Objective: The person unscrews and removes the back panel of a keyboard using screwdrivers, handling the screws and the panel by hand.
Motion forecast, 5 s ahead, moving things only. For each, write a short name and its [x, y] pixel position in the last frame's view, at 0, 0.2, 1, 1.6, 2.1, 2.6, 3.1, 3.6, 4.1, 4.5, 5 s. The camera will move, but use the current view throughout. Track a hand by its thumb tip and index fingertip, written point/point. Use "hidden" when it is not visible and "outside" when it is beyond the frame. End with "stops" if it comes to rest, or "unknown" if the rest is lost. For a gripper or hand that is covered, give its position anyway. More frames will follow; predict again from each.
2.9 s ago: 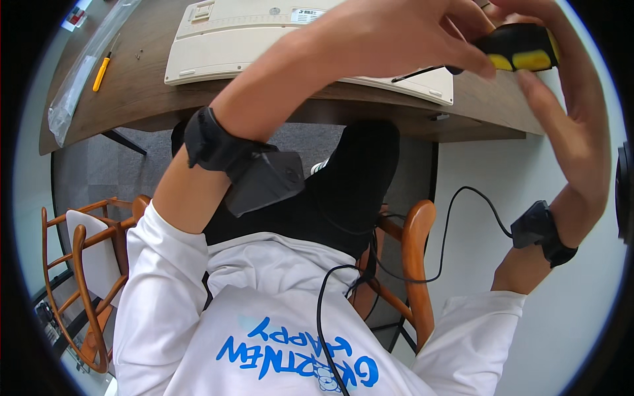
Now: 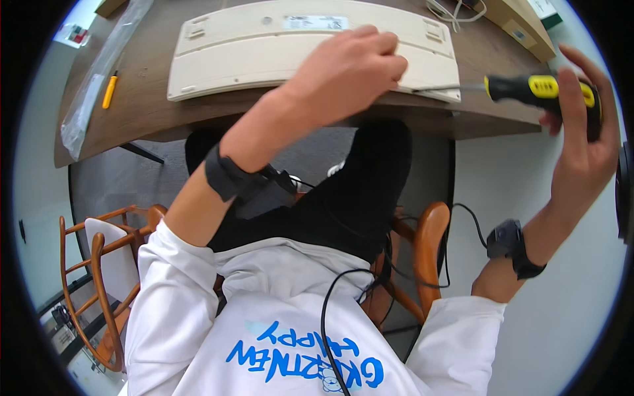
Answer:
large black and yellow screwdriver: [525, 89] [532, 111] [532, 133] [532, 147] [534, 151] [537, 153] [534, 151] [531, 145] [542, 148] [539, 146] [531, 134]
left hand: [386, 77]/[380, 67] [386, 72]/[383, 65] [394, 75]/[394, 66] [398, 82]/[393, 71] [390, 90]/[391, 79] [385, 75]/[379, 66] [374, 70]/[368, 60] [134, 76]/[132, 77] [124, 81]/[122, 76] [144, 64]/[143, 45] [362, 71]/[384, 58]
right hand: [557, 75]/[557, 46] [568, 106]/[569, 77] [575, 133]/[578, 106] [570, 143]/[573, 119] [573, 148]/[577, 125] [574, 151]/[582, 126] [572, 152]/[579, 128] [564, 147]/[570, 123] [579, 150]/[583, 134] [572, 146]/[573, 141] [563, 125]/[569, 120]

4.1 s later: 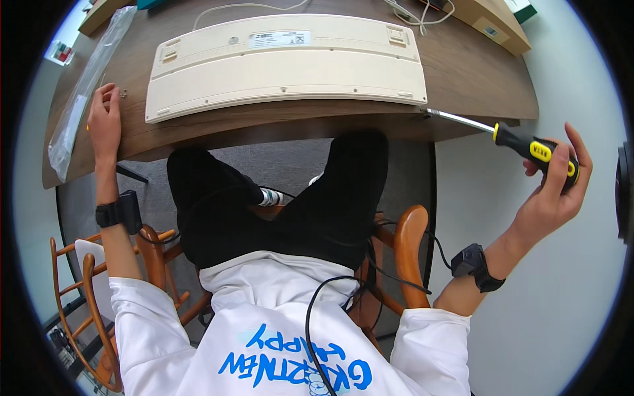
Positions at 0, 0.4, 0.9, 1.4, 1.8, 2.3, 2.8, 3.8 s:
large black and yellow screwdriver: [520, 144] [518, 141] [507, 130] [504, 99] [506, 100] [502, 80] [495, 44] [485, 58]
small metal screw: [424, 99] [424, 99] [424, 99] [424, 99] [424, 99] [424, 99] [422, 95] [418, 87]
left hand: [115, 91]/[112, 86] [134, 75]/[133, 56] [338, 79]/[359, 66] [451, 93]/[458, 73] [437, 96]/[455, 100] [501, 82]/[505, 75] [476, 54]/[474, 39] [353, 87]/[369, 64]
right hand: [559, 141]/[563, 126] [552, 138]/[553, 134] [539, 118]/[547, 113] [500, 74]/[533, 112] [517, 74]/[540, 102] [501, 61]/[521, 70] [499, 52]/[506, 44] [505, 48]/[495, 30]

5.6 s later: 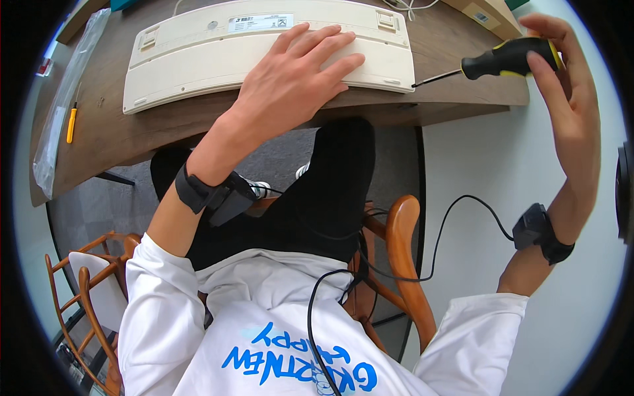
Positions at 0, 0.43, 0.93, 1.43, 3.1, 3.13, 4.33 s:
large black and yellow screwdriver: [495, 61] [499, 74] [495, 60] [490, 59] [497, 68] [497, 68] [501, 73]
right hand: [536, 54]/[521, 31] [542, 35]/[523, 36] [543, 39]/[511, 29] [541, 56]/[512, 34] [545, 65]/[529, 37] [545, 68]/[529, 38] [536, 72]/[525, 45]

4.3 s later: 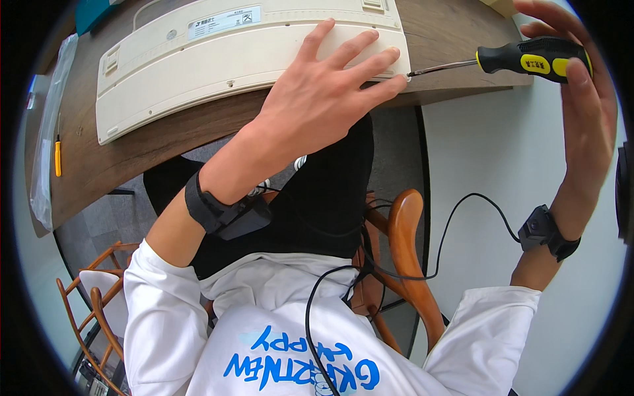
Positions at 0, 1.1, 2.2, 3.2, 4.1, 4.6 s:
large black and yellow screwdriver: [511, 57] [531, 121] [526, 155] [525, 162] outside outside
left hand: [341, 85]/[401, 80] [392, 86]/[398, 80] [381, 75]/[394, 58] [302, 29]/[298, 19] [91, 126]/[87, 126] [90, 132]/[85, 131]
right hand: [553, 59]/[536, 26] [572, 121]/[567, 104] [566, 166]/[564, 145] [566, 175]/[565, 154] unknown

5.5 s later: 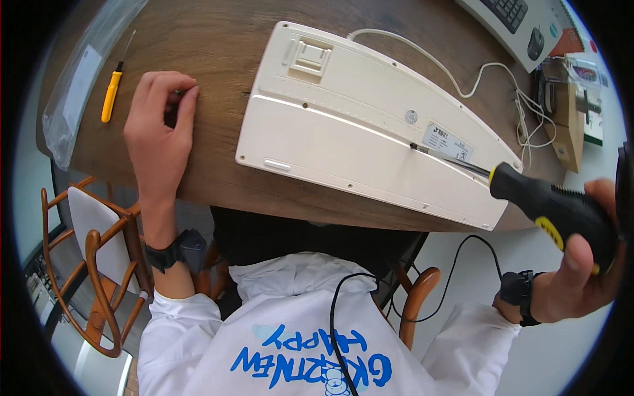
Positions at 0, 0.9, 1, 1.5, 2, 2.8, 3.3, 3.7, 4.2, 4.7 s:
large black and yellow screwdriver: [530, 196] [540, 207] [562, 218] [520, 244] [529, 227] [519, 187] [516, 209] stops
small yellow screwdriver: [112, 92] [112, 92] [112, 92] [112, 92] [112, 92] [116, 87] [287, 250] [373, 158] [401, 116] [373, 116]
left hand: [190, 89]/[186, 85] [189, 88]/[186, 84] [189, 87]/[187, 83] [265, 143]/[278, 109] [385, 187]/[406, 154] [119, 92]/[111, 76] [290, 273]/[229, 190] [339, 211]/[334, 177] [286, 131]/[291, 80] [283, 131]/[291, 78]
right hand: [590, 228]/[604, 193] [563, 253]/[569, 242] [570, 264]/[583, 241] [540, 260]/[538, 243] [537, 247]/[533, 231] [513, 200]/[522, 203] [441, 289]/[455, 235] [400, 202]/[372, 155] [448, 121]/[420, 104] [405, 111]/[385, 98]

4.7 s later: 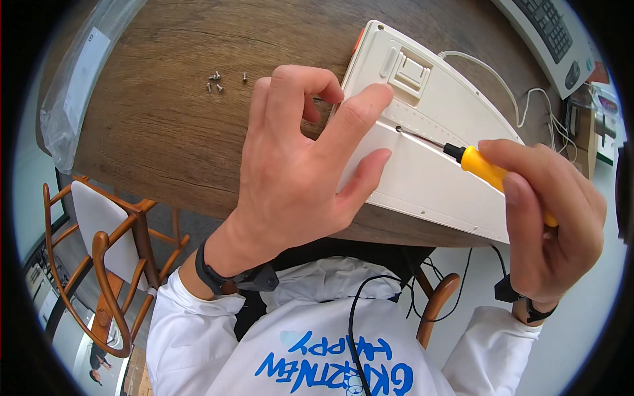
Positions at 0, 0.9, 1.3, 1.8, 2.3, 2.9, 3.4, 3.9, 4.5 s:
small yellow screwdriver: [477, 163] [478, 149] [476, 143] [472, 130] [478, 148] [448, 155] [422, 148] [486, 144] [441, 142]
left hand: [353, 148]/[382, 93] [369, 145]/[390, 95] [367, 147]/[382, 99] [370, 150]/[389, 101] [373, 151]/[395, 101] [375, 152]/[399, 100] [374, 153]/[395, 103] stops
right hand: [514, 172]/[493, 149] [477, 155]/[480, 151] [472, 163]/[475, 144] [474, 134]/[480, 123] [484, 161]/[490, 155] [465, 175]/[481, 187] [480, 177]/[476, 154] [473, 147]/[472, 110] [468, 160]/[473, 162]

